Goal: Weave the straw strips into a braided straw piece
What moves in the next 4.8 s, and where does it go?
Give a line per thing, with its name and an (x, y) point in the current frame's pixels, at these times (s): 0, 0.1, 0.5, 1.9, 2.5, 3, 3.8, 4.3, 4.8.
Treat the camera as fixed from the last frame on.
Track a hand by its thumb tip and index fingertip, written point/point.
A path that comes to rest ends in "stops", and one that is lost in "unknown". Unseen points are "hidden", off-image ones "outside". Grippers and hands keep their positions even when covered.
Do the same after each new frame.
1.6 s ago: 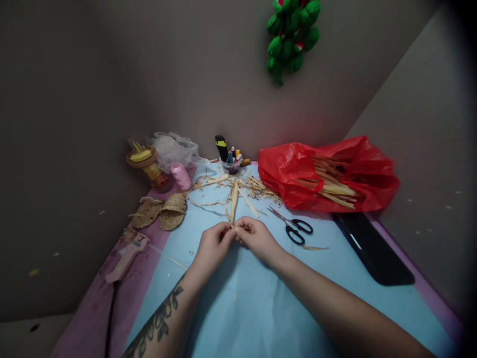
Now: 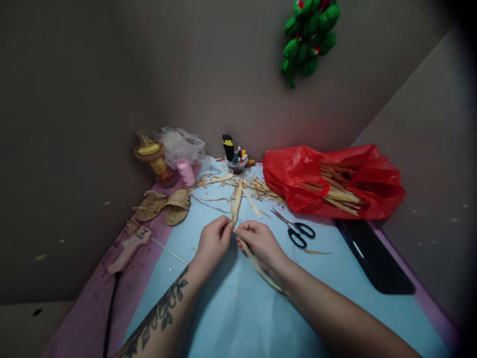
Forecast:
braided straw piece: (233, 227) (233, 227) (232, 230) (234, 227) (240, 225) (239, 222) (236, 226) (228, 223) (223, 220)
left hand: (232, 225)/(233, 233) (233, 226)/(233, 234) (234, 226)/(231, 233) (232, 224)/(233, 227) (240, 230)/(243, 228) (237, 229)/(240, 218) (237, 224)/(235, 236) (228, 218)/(228, 229) (222, 215)/(224, 227)
right hand: (236, 229)/(239, 234) (238, 233)/(240, 238) (232, 238)/(228, 241) (241, 223)/(241, 228) (241, 220)/(242, 225) (243, 221)/(245, 225) (239, 225)/(240, 228) (268, 198)/(267, 201) (255, 198)/(251, 197)

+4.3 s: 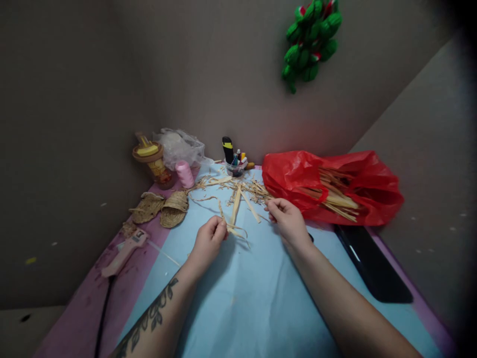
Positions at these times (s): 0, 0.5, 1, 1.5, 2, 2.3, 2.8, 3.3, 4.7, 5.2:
braided straw piece: (227, 227) (221, 223) (221, 224) (222, 223) (222, 222) (221, 221) (222, 223) (224, 224) (209, 216) (229, 225)
narrow straw strip: (251, 207) (250, 206) (248, 201) (265, 182) (259, 234) (263, 232) (265, 192) (267, 186) (233, 229) (251, 258)
left hand: (226, 222)/(226, 233) (221, 219)/(222, 231) (220, 219)/(223, 231) (223, 222)/(224, 234) (222, 222)/(223, 233) (220, 220)/(222, 231) (222, 222)/(223, 232) (224, 224)/(225, 234) (206, 215)/(212, 223) (232, 227)/(235, 238)
right hand: (267, 202)/(265, 205) (253, 202)/(249, 200) (246, 198)/(249, 196) (268, 183)/(270, 189) (270, 239)/(269, 237) (279, 216)/(275, 214) (266, 193)/(267, 197) (269, 180)/(271, 179) (244, 204)/(245, 209) (231, 232)/(233, 233)

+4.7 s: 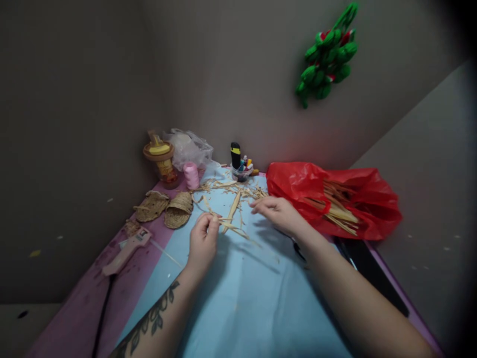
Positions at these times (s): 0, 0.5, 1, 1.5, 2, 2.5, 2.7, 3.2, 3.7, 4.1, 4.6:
braided straw piece: (218, 220) (237, 230) (236, 229) (235, 230) (237, 231) (237, 231) (237, 232) (240, 234) (232, 230) (231, 231) (236, 230)
narrow straw strip: (242, 235) (259, 265) (265, 253) (256, 252) (257, 250) (262, 255) (265, 260) hidden hidden hidden hidden
left hand: (216, 219)/(221, 227) (241, 232)/(242, 244) (236, 229)/(235, 239) (236, 230)/(234, 240) (238, 229)/(236, 241) (239, 230)/(237, 243) (239, 230)/(237, 242) (240, 235)/(239, 243) (238, 229)/(235, 241) (233, 227)/(233, 237) (235, 232)/(237, 238)
right hand: (254, 210)/(253, 216) (239, 237)/(240, 239) (245, 230)/(249, 236) (244, 232)/(243, 236) (246, 231)/(247, 236) (243, 237)/(246, 240) (243, 237)/(250, 238) (246, 238)/(247, 242) (237, 243)/(230, 240) (239, 240)/(233, 239) (239, 235)/(239, 238)

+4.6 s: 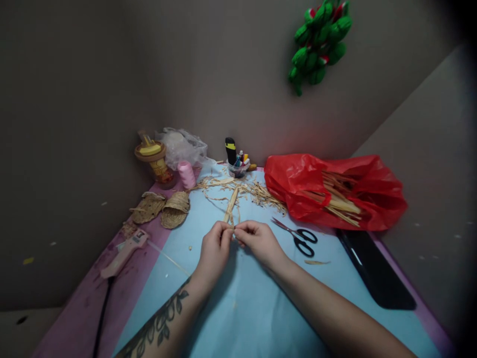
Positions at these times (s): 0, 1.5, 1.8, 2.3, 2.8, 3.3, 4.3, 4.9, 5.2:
left hand: (230, 230)/(233, 235) (236, 233)/(237, 236) (237, 232)/(234, 242) (234, 230)/(229, 237) (233, 230)/(227, 238) (233, 230)/(232, 238) (234, 236)/(235, 240) (238, 239)/(243, 233) (231, 233)/(237, 224)
right hand: (235, 232)/(235, 235) (236, 231)/(238, 236) (237, 232)/(237, 236) (245, 243)/(231, 241) (230, 254)/(222, 257) (233, 235)/(233, 240) (237, 232)/(236, 237) (238, 226)/(238, 231) (239, 224)/(240, 231)

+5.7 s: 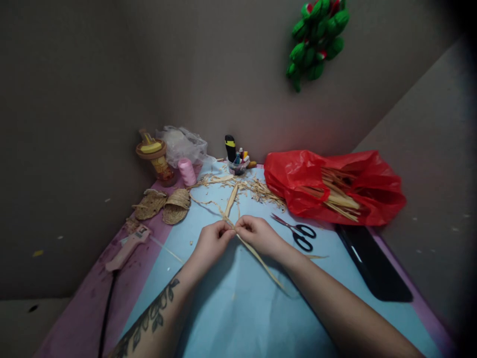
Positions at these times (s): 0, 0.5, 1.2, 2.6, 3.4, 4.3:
left hand: (236, 231)/(234, 236) (235, 226)/(232, 235) (232, 223)/(230, 231) (233, 227)/(235, 233) (238, 234)/(243, 227) (237, 231)/(234, 239)
right hand: (237, 230)/(237, 233) (238, 228)/(238, 230) (233, 243)/(226, 241) (238, 226)/(239, 230) (239, 222)/(245, 226) (239, 232)/(239, 234)

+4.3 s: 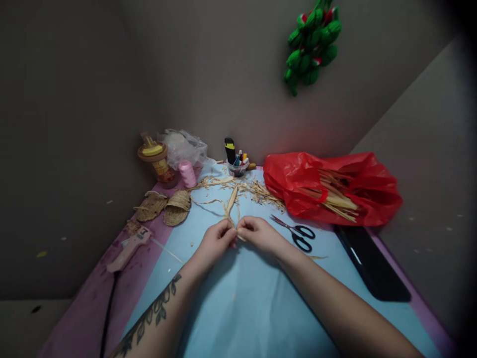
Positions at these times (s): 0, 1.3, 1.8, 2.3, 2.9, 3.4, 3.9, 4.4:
left hand: (236, 232)/(234, 240) (232, 228)/(227, 233) (231, 228)/(226, 235) (227, 223)/(226, 230) (235, 228)/(231, 237) (237, 231)/(236, 238) (241, 238)/(244, 232) (235, 233)/(235, 239)
right hand: (239, 233)/(239, 235) (241, 233)/(231, 230) (233, 238)/(231, 245) (233, 234)/(232, 234) (233, 230)/(236, 234) (235, 223)/(239, 231) (238, 222)/(244, 227) (236, 228)/(236, 231)

